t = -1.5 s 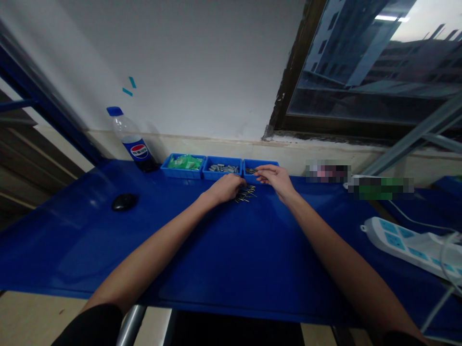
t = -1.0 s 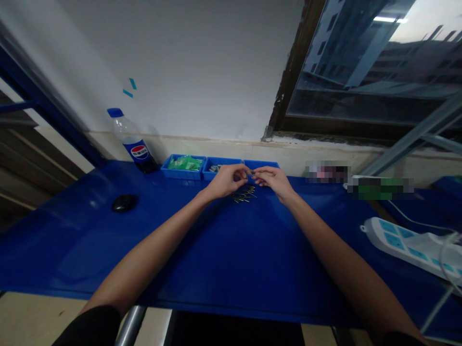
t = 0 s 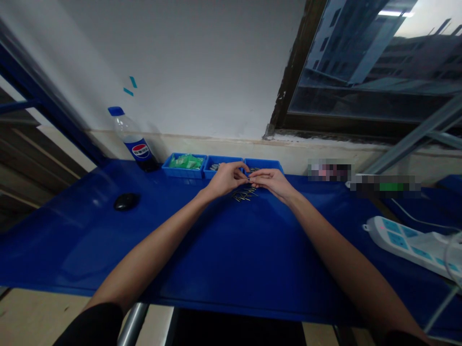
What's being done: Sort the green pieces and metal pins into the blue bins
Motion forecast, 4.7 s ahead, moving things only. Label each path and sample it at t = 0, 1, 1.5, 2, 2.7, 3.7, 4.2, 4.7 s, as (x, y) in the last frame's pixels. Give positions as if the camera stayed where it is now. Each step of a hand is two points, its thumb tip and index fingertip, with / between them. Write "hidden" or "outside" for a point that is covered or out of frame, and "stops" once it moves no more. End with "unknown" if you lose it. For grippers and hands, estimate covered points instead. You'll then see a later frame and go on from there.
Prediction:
small bunch of metal pins: hidden hidden hidden hidden (243, 188) (250, 172) (255, 169) hidden
right hand: (250, 181)/(249, 177) (259, 171)/(256, 168) (255, 173)/(254, 172) (255, 175)/(253, 174) (259, 168)/(260, 165) (251, 175)/(250, 175) (258, 170)/(260, 166) (258, 169)/(260, 165)

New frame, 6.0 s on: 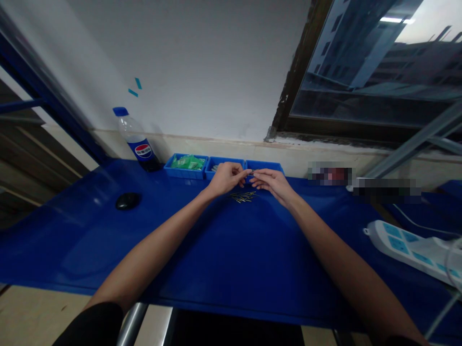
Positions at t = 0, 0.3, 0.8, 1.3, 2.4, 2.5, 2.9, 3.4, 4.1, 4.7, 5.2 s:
small bunch of metal pins: hidden hidden hidden (237, 192) (248, 174) (248, 174) (249, 176) hidden hidden hidden hidden
small bunch of metal pins: hidden hidden hidden hidden hidden hidden hidden (235, 192) (241, 181) (249, 174) (255, 175)
left hand: (252, 171)/(244, 180) (253, 172)/(244, 183) (235, 190)/(239, 189) (229, 194)/(238, 193) (243, 181)/(248, 174) (243, 181)/(248, 174) (244, 180)/(246, 176) (228, 195)/(236, 195) (238, 187)/(243, 186) (250, 173)/(242, 180) (245, 181)/(243, 185)
right hand: (253, 175)/(252, 175) (252, 180)/(251, 176) (258, 172)/(259, 167) (258, 173)/(258, 169) (254, 176)/(253, 174) (255, 175)/(253, 175) (253, 179)/(252, 177) (266, 166)/(265, 166) (262, 168)/(261, 170) (254, 175)/(252, 175) (256, 174)/(257, 171)

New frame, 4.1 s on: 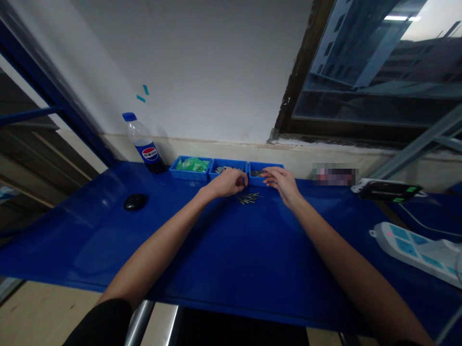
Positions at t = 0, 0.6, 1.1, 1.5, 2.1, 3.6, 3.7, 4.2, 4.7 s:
small bunch of metal pins: (245, 183) (253, 175) (258, 176) hidden hidden hidden hidden hidden hidden
small bunch of metal pins: hidden hidden hidden (243, 195) (247, 181) (259, 175) hidden hidden hidden
small bunch of metal pins: hidden hidden hidden hidden hidden hidden hidden (244, 192) (251, 179)
left hand: (241, 188)/(247, 188) (253, 175)/(245, 181) (248, 182)/(246, 187) (238, 197)/(246, 196) (242, 183)/(247, 182) (243, 192)/(247, 190) (244, 194)/(250, 192) (240, 192)/(246, 194) (248, 181)/(253, 180)
right hand: (266, 169)/(264, 171) (257, 176)/(256, 176) (260, 176)/(260, 172) (263, 172)/(263, 168) stops

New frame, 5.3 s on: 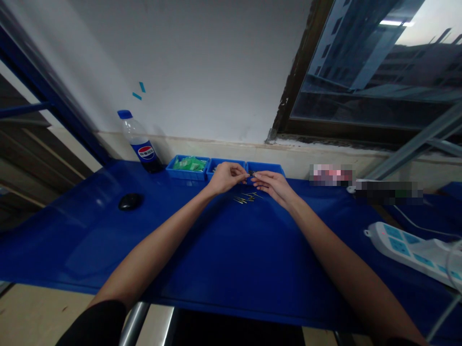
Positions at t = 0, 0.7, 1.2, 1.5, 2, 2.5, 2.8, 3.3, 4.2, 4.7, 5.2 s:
small bunch of metal pins: hidden hidden (252, 198) (250, 195) (253, 175) (251, 178) (260, 174) hidden hidden hidden hidden
small bunch of metal pins: hidden hidden hidden hidden hidden hidden hidden hidden (244, 195) (243, 192) (247, 184)
left hand: (251, 177)/(248, 178) (247, 182)/(246, 181) (249, 197)/(252, 201) (245, 194)/(251, 195) (248, 179)/(247, 173) (249, 182)/(250, 174) (246, 178)/(248, 175) (245, 181)/(248, 182) (239, 193)/(245, 193) (239, 191)/(241, 193) (244, 187)/(246, 184)
right hand: (255, 176)/(254, 176) (257, 176)/(258, 174) (262, 171)/(265, 165) (262, 171)/(263, 167) (258, 174)/(258, 175) (253, 182)/(252, 179) (259, 174)/(260, 170) (268, 200)/(263, 192) (254, 197)/(248, 196) (249, 198)/(247, 194) (253, 190)/(250, 184)

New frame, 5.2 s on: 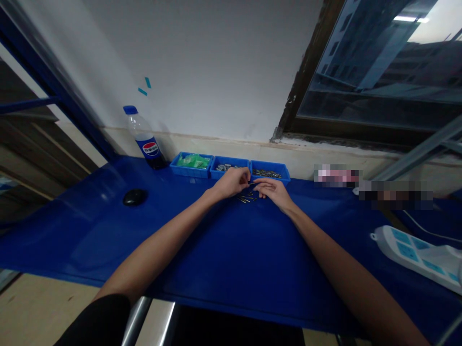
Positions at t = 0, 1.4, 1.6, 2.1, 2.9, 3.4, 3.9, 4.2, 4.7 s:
small bunch of metal pins: hidden (263, 197) (263, 197) (261, 195) (257, 182) hidden hidden hidden hidden
left hand: (247, 186)/(249, 183) (260, 202)/(267, 203) (261, 202)/(268, 203) (258, 198)/(261, 200) (252, 183)/(259, 172) (242, 188)/(247, 186) (225, 201)/(235, 194) (231, 196)/(240, 194) (244, 186)/(254, 183)
right hand: (256, 189)/(254, 183) (277, 179)/(271, 173) (278, 178)/(271, 174) (277, 177)/(270, 176) (261, 184)/(260, 180) (266, 181)/(268, 170) (263, 183)/(261, 178) stops

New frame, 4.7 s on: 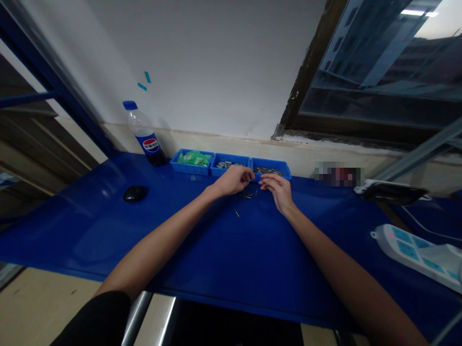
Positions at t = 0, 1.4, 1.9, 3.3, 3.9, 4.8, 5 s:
metal pin: hidden hidden (238, 194) (256, 179) hidden hidden hidden
metal pin: hidden hidden hidden hidden (254, 196) (261, 177) (261, 177)
left hand: (245, 184)/(254, 180) (241, 188)/(246, 184) (223, 205)/(236, 198) (252, 180)/(252, 177) (252, 200)/(255, 201) (257, 180)/(260, 178) (255, 181)/(260, 178)
right hand: (265, 180)/(262, 177) (266, 177)/(268, 169) (265, 178)/(266, 171) (261, 182)/(261, 178) (268, 177)/(267, 171) (267, 177)/(264, 174) (267, 177)/(264, 174)

